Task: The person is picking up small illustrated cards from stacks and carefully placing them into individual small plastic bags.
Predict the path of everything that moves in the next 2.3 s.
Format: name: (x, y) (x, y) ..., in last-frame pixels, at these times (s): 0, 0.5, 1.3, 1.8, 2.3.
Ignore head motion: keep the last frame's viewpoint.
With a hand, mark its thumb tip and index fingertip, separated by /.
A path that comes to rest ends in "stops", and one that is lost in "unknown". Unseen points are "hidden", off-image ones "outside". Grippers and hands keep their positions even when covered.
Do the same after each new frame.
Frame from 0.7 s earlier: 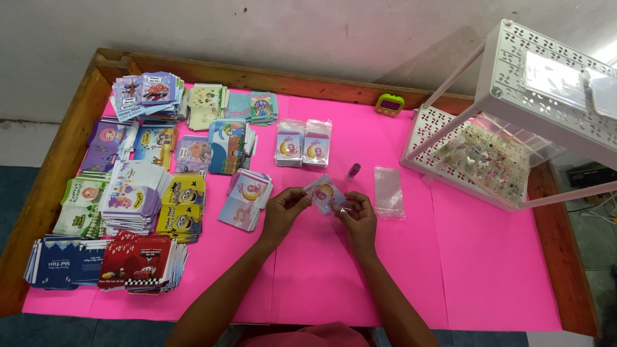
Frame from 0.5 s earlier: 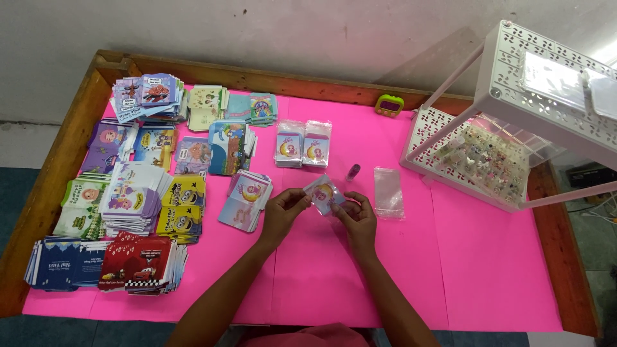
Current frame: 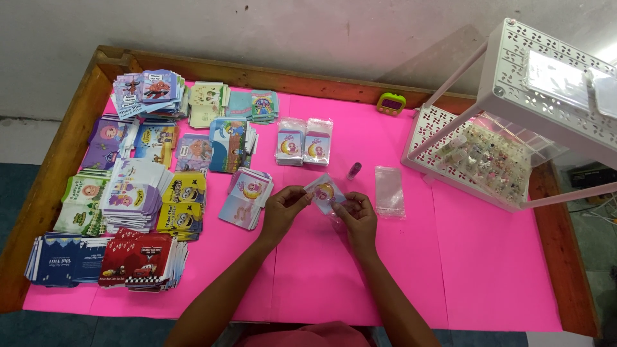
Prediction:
moon illustration card in a clear plastic bag: (325, 193) (326, 193) (309, 175) (328, 196) (327, 198)
left hand: (311, 196)/(309, 191) (310, 195)/(309, 191) (300, 188)/(297, 183) (322, 205)/(320, 194) (314, 199)/(315, 197)
right hand: (332, 205)/(345, 195) (335, 204)/(349, 195) (355, 198)/(351, 187) (333, 202)/(334, 201) (335, 203)/(336, 203)

